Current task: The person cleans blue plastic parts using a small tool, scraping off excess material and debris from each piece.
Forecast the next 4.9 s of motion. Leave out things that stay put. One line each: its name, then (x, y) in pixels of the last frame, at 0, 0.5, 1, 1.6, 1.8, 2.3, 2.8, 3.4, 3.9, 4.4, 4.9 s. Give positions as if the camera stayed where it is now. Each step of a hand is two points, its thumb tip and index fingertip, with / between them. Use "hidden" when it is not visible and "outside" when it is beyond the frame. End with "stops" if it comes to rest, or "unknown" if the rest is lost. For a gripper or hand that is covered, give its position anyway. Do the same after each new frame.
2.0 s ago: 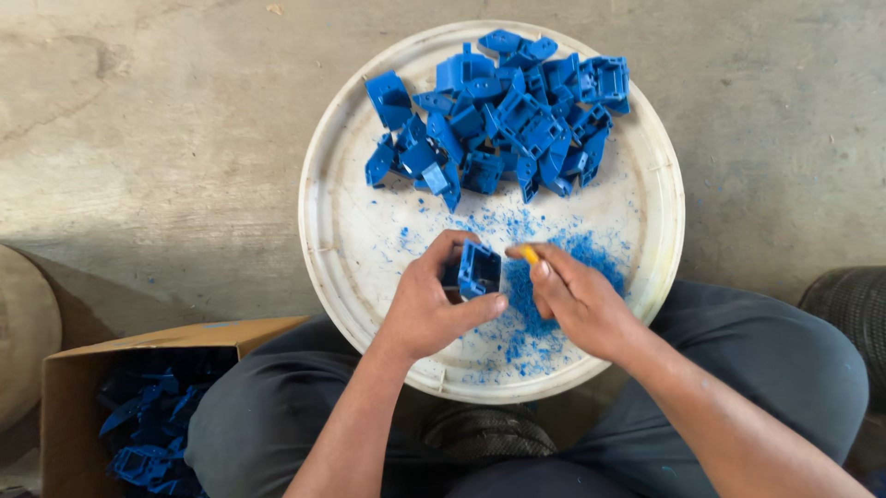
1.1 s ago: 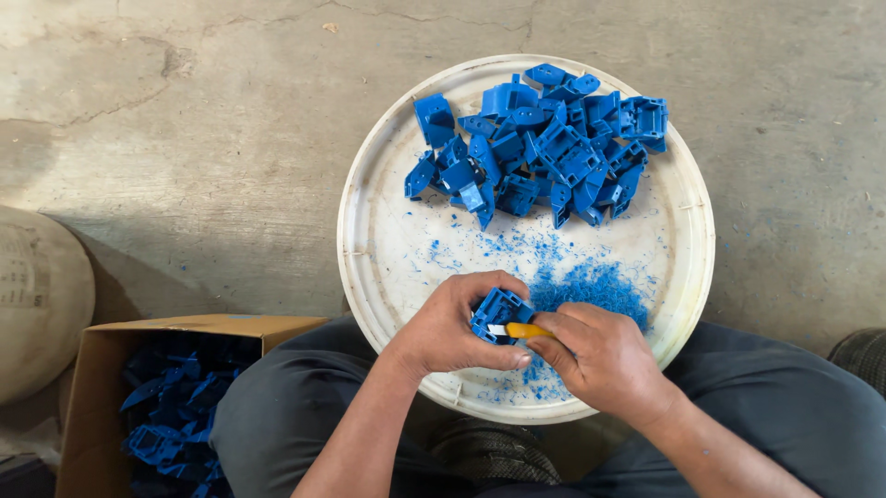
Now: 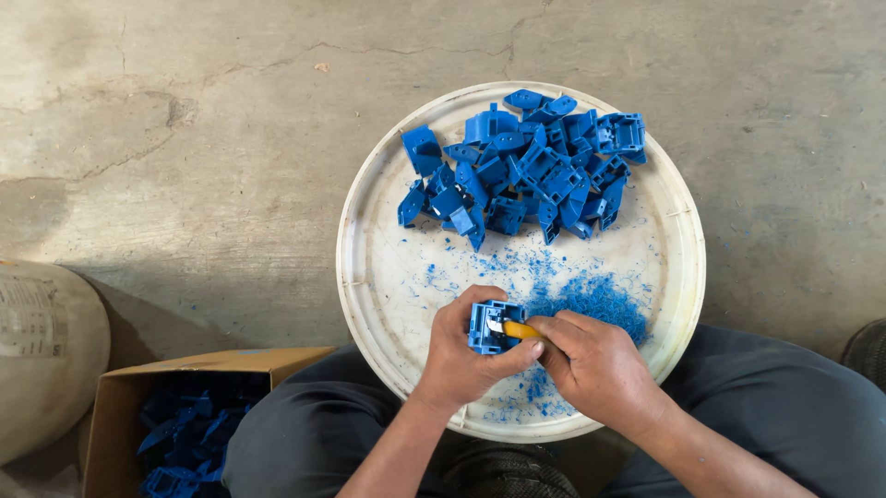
left hand: (539, 346)/(516, 311) (539, 344)/(509, 303) (528, 363)/(508, 308) (528, 363)/(510, 307) (529, 361)/(509, 306) (531, 357)/(510, 312) (534, 347)/(508, 309) (534, 356)/(513, 313) stops

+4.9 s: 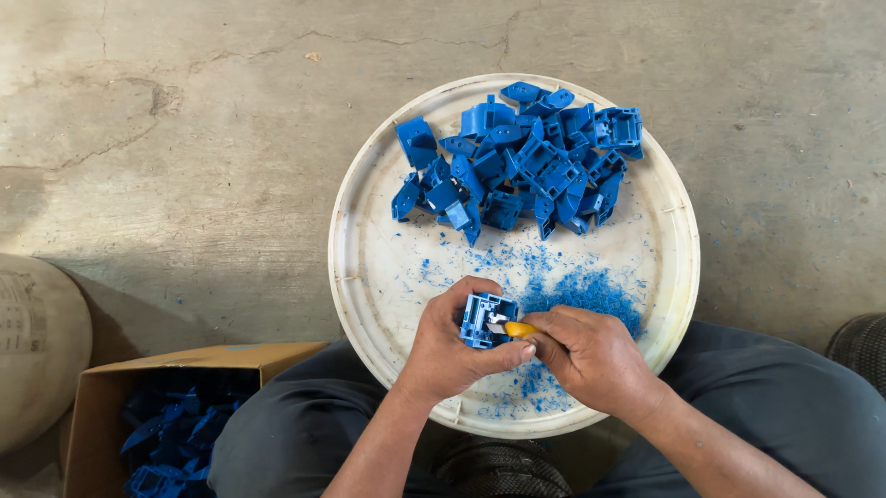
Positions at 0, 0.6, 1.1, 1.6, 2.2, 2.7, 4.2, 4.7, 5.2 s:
yellow utility knife: (518, 328) (514, 330) (522, 320) (521, 321) (521, 322) (518, 324) (510, 319) (518, 318) (517, 309)
left hand: (530, 350)/(509, 307) (530, 347)/(506, 311) (513, 340)/(494, 293) (502, 339)/(505, 293) (503, 341)/(506, 293) (506, 343)/(501, 302) (534, 339)/(499, 296) (529, 330)/(498, 293) (537, 335)/(501, 292)
right hand: (527, 345)/(526, 320) (526, 345)/(525, 321) (531, 326)/(526, 325) (528, 327)/(531, 323) (527, 328)/(530, 324) (523, 332)/(525, 321) (531, 330)/(524, 327) stops

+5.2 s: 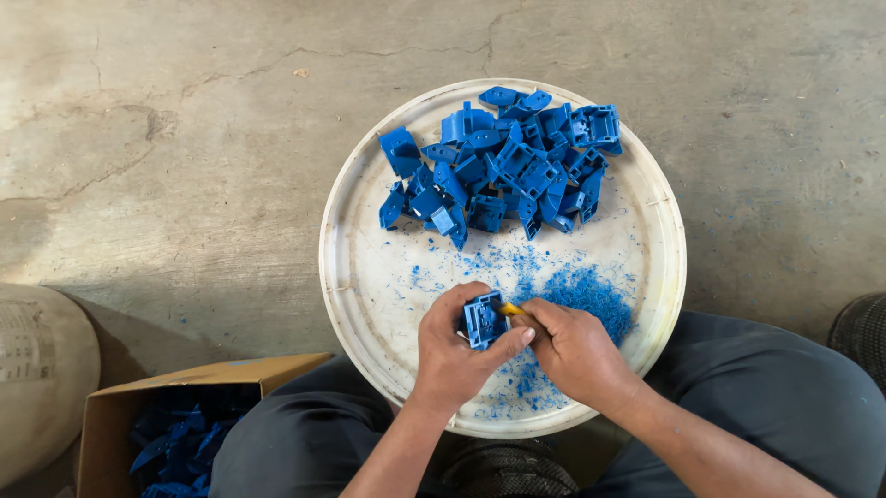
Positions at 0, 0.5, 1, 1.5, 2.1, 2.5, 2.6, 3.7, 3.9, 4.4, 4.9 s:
yellow utility knife: (511, 310) (509, 311) (515, 314) (511, 318) (511, 319) (509, 325) (504, 335) (507, 336) (506, 327) (509, 329) (521, 330)
left hand: (529, 335)/(492, 294) (529, 336)/(492, 294) (522, 340)/(489, 294) (523, 341)/(493, 300) (519, 339)/(496, 298) (517, 346)/(496, 302) (511, 354)/(498, 309) (510, 359)/(496, 308) (514, 350)/(495, 307) (511, 364)/(496, 310) (522, 374)/(500, 310)
right hand: (523, 329)/(521, 320) (527, 328)/(519, 309) (525, 328)/(518, 306) (528, 339)/(514, 305) (524, 331)/(517, 305) (520, 334)/(517, 325) (517, 339)/(517, 342) (517, 348)/(514, 325) (519, 341)/(514, 317) (517, 338)/(515, 325) (535, 336)/(527, 329)

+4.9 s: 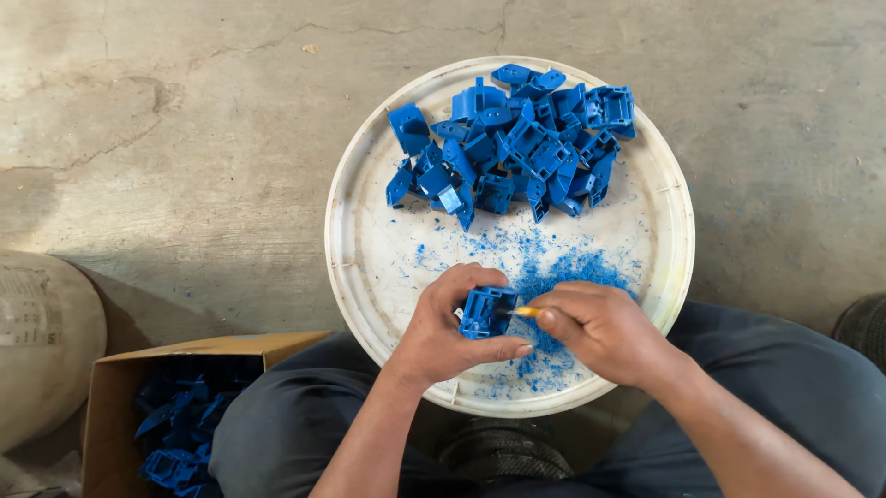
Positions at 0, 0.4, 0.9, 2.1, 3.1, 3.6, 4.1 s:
blue plastic housing part: (487, 311) (524, 296) (477, 293) (471, 292) hidden hidden hidden
yellow utility knife: (526, 311) (566, 288) (537, 294) (517, 301) hidden hidden hidden
left hand: (526, 354)/(507, 290) (523, 333)/(518, 262) (478, 270)/(478, 255) (485, 281)/(476, 260) (536, 271)/(519, 252) (580, 272)/(568, 261) (555, 232)/(560, 221)
right hand: (540, 318)/(532, 311) (535, 301)/(538, 267) (519, 316)/(515, 294) (520, 307)/(517, 312) unknown

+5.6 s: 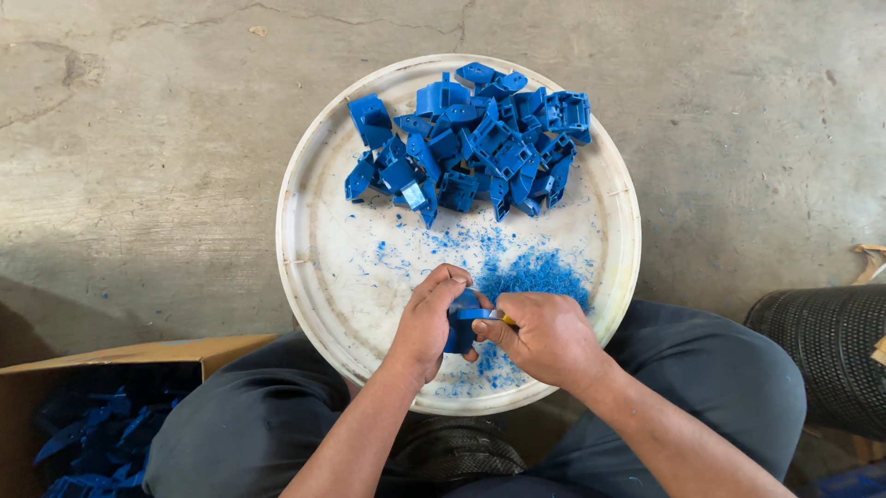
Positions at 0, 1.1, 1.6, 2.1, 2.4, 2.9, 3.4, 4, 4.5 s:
blue plastic housing part: (464, 322) (455, 319) (452, 308) outside hidden hidden hidden hidden hidden
yellow utility knife: (504, 318) (502, 307) (493, 327) (557, 237) (556, 273) (517, 309) (500, 314) (523, 275) (501, 281)
blue plastic housing part: (360, 177) (360, 177) (360, 177) (360, 177) (360, 177) (360, 177) (337, 163) (472, 294) (479, 317)
left hand: (456, 282)/(469, 283) (442, 275)/(442, 276) (446, 268)/(441, 268) outside outside (355, 197)/(325, 166) (323, 175)/(315, 171) (441, 317)/(435, 310) (468, 316)/(458, 278)
right hand: (474, 328)/(512, 332) (465, 343)/(495, 308) (476, 340)/(505, 330) (539, 253)/(539, 244) (546, 292)/(537, 263) (528, 325)/(503, 307) (517, 328)/(490, 313) (502, 297)/(497, 270) (481, 299)/(483, 292)

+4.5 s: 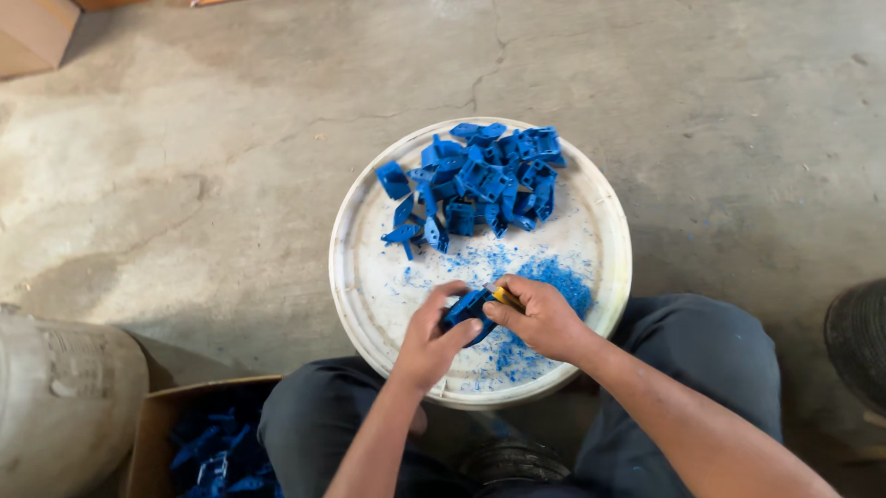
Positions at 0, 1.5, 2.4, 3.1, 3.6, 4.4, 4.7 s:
yellow utility knife: (504, 296) (506, 286) (476, 321) (476, 328) (477, 334) stops
blue plastic housing part: (469, 315) (426, 296) (443, 325) (447, 329) stops
left hand: (474, 324)/(465, 295) (444, 296)/(445, 279) (460, 293)/(459, 283) (468, 297)/(466, 286) stops
right hand: (487, 311)/(492, 307) (487, 293)/(491, 278) (448, 368)/(470, 320) (448, 367)/(479, 332) (449, 364)/(483, 342) stops

